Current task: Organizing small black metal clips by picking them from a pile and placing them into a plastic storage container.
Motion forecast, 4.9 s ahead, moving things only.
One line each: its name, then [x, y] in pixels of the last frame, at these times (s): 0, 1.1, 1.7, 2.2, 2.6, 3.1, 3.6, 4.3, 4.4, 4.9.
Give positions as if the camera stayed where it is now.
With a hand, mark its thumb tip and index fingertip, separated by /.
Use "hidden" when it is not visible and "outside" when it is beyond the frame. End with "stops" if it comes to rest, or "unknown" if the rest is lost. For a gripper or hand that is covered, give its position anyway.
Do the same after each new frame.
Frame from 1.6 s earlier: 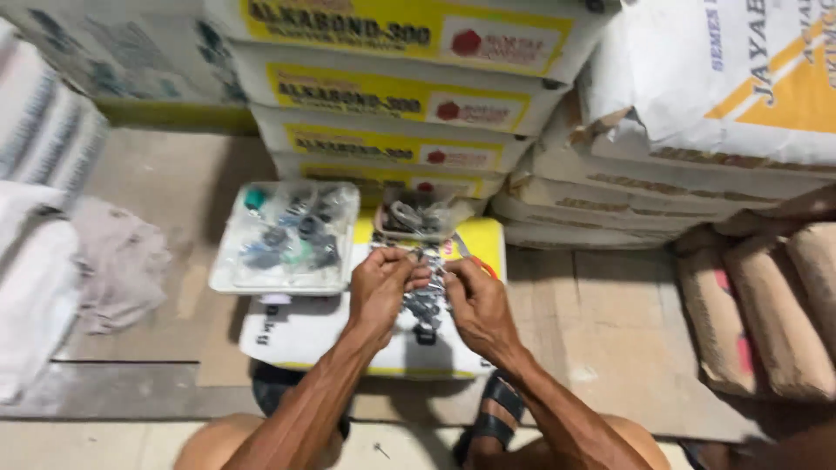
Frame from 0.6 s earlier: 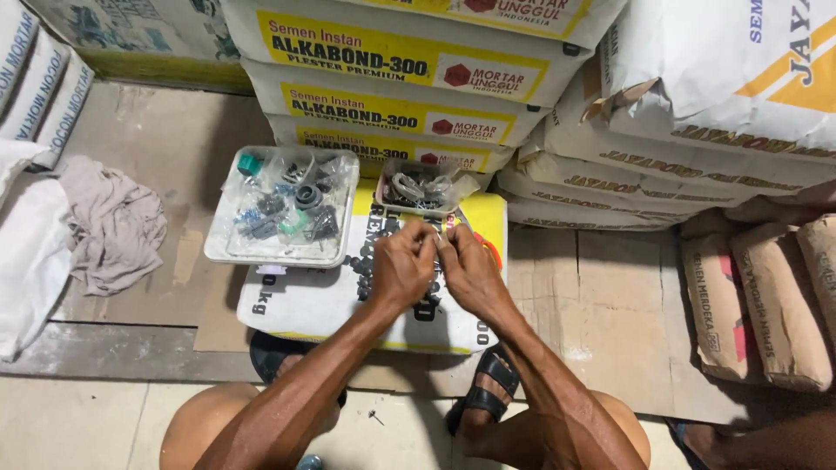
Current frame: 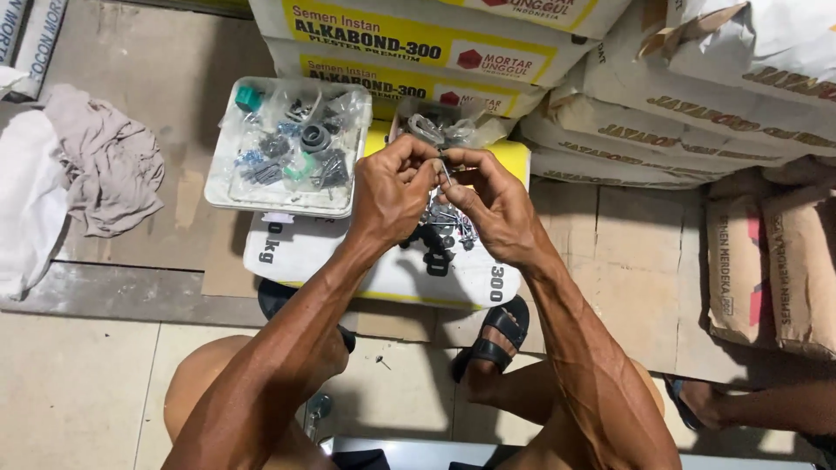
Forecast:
small metal nail: hidden hidden hidden hidden [445, 208] [447, 214] [449, 198] [449, 199] [451, 199] [443, 188]
left hand: [432, 164]/[440, 158] [409, 183]/[402, 194] [419, 187]/[407, 204] [422, 186]/[413, 201] [416, 198]/[410, 215] [440, 205]/[437, 216] [443, 195]/[439, 192] [442, 197]/[442, 192] [441, 201]/[443, 197] [430, 187]/[439, 184]
right hand: [451, 189]/[447, 154] [413, 224]/[418, 212] [451, 214]/[451, 214] [427, 236]/[430, 238] [441, 214]/[433, 209] [442, 218]/[438, 215] [464, 206]/[459, 199] [460, 212]/[455, 208] [462, 208]/[454, 205] [454, 203]/[439, 188]

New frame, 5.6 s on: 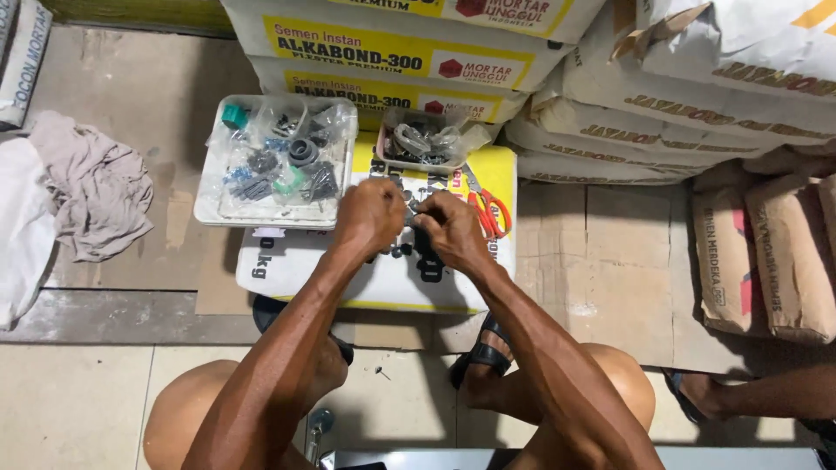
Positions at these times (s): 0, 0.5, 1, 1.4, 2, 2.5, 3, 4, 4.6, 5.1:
left hand: [399, 208]/[405, 212] [394, 203]/[400, 208] [396, 260]/[398, 254] [398, 257]/[402, 256] [411, 194]/[405, 188] [412, 193]/[407, 188] [406, 188]/[413, 184] [384, 189]/[389, 198] [371, 262]/[361, 256] [382, 244]/[384, 241]
right hand: [419, 218]/[419, 212] [433, 200]/[430, 195] [419, 199]/[414, 196] [430, 191]/[423, 183] [447, 204]/[436, 195] [440, 198]/[430, 192] [422, 199]/[416, 179] [382, 240]/[380, 237] [446, 203]/[450, 193] [443, 196]/[450, 192]

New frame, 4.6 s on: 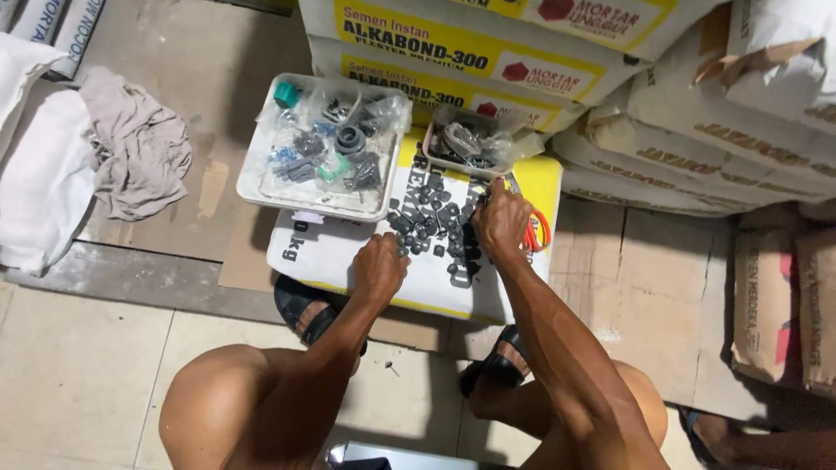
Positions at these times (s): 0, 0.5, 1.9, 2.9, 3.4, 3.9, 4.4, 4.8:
left hand: [402, 259]/[392, 251] [417, 243]/[420, 240] [468, 211]/[476, 210] [404, 236]/[397, 235] [457, 270]/[465, 261] [460, 255]/[466, 251] [452, 238]/[454, 240] [452, 236]/[454, 233]
right hand: [485, 208]/[490, 198] [488, 203]/[496, 198] [488, 212]/[477, 207] [426, 233]/[428, 223] [493, 240]/[496, 238] [485, 244]/[498, 239] [487, 251]/[493, 245] [494, 239]/[495, 235]

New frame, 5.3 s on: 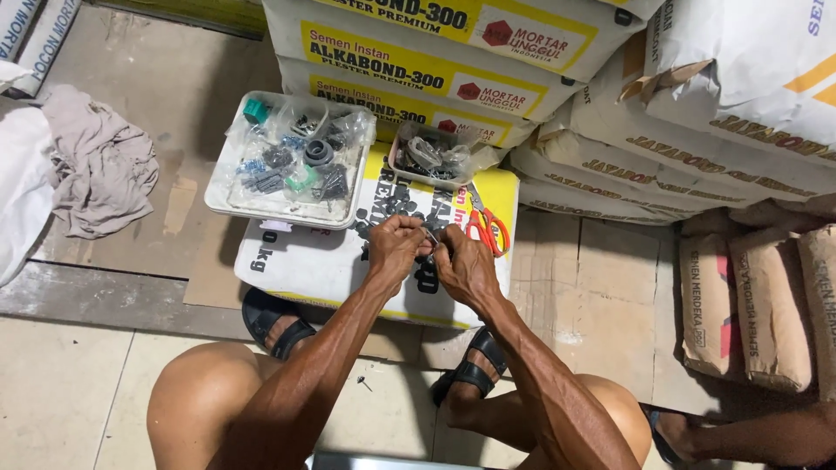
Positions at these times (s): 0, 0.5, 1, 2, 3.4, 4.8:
small metal nail: [434, 239] [433, 240] [429, 236] [430, 236] [432, 209] hidden
left hand: [423, 232]/[421, 224] [422, 232]/[422, 226] [421, 229]/[418, 224] [424, 233]/[421, 226] [419, 195]/[427, 196] [386, 262]/[388, 252]
right hand: [443, 248]/[441, 246] [442, 248]/[434, 250] [432, 241]/[429, 246] [435, 243]/[428, 247] [425, 228]/[431, 196] [430, 202]/[434, 207]

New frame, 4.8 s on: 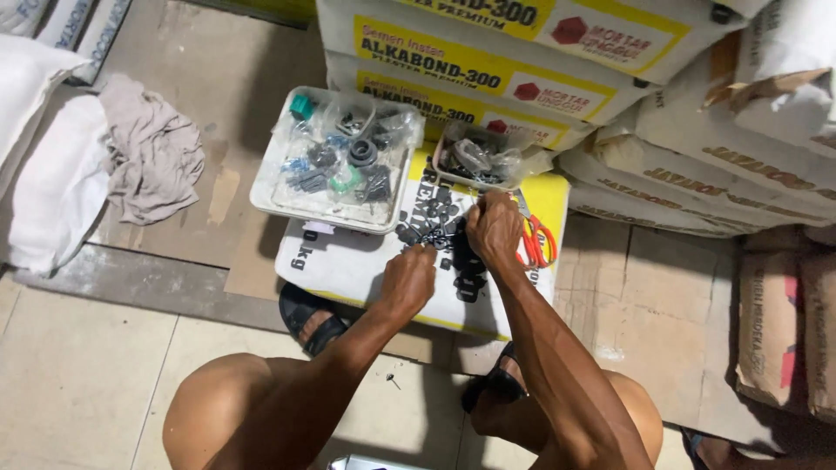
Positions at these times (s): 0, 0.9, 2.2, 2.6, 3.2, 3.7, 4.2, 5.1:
small metal nail: hidden [506, 220] [476, 224] [480, 219] [485, 219] hidden hidden hidden
left hand: [427, 269]/[430, 258] [419, 269]/[425, 265] [467, 223]/[467, 223] [469, 222]/[479, 220] [477, 218]/[483, 224] [406, 203]/[410, 211] [427, 220]/[422, 225] [454, 235]/[443, 243]
right hand: [476, 207]/[480, 212] [507, 228]/[516, 222] [488, 234]/[483, 230] [485, 228]/[480, 224] [483, 227]/[485, 213] [412, 240]/[413, 238] [490, 226]/[489, 221] [483, 234]/[488, 218]

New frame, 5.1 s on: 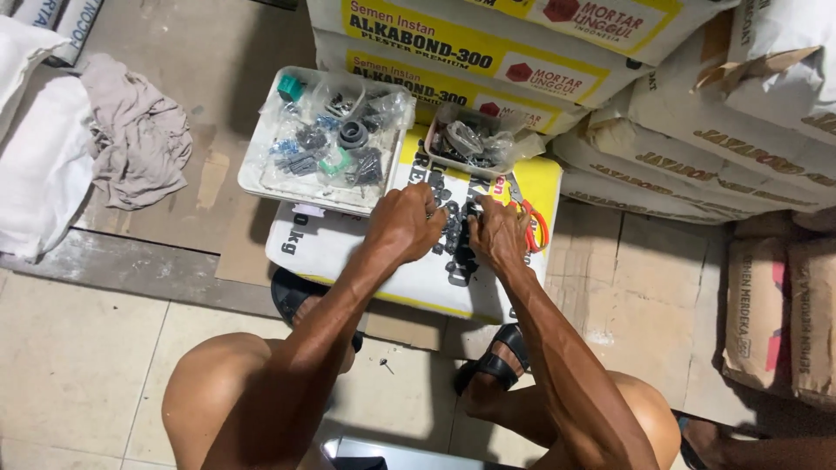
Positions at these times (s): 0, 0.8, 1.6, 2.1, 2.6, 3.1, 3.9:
small metal nail: hidden hidden hidden [501, 213] [483, 211] [492, 203] [488, 204]
left hand: [442, 219]/[432, 227] [457, 230]/[457, 225] [456, 223]/[456, 223] [468, 208]/[467, 203] [475, 205]/[473, 201] [485, 205]/[482, 192] [480, 197]/[477, 191]
right hand: [474, 220]/[479, 203] [474, 220]/[481, 232] [491, 231]/[490, 238] [509, 219]/[499, 220] [494, 220]/[485, 223] [505, 216]/[494, 216] [498, 216]/[490, 218]

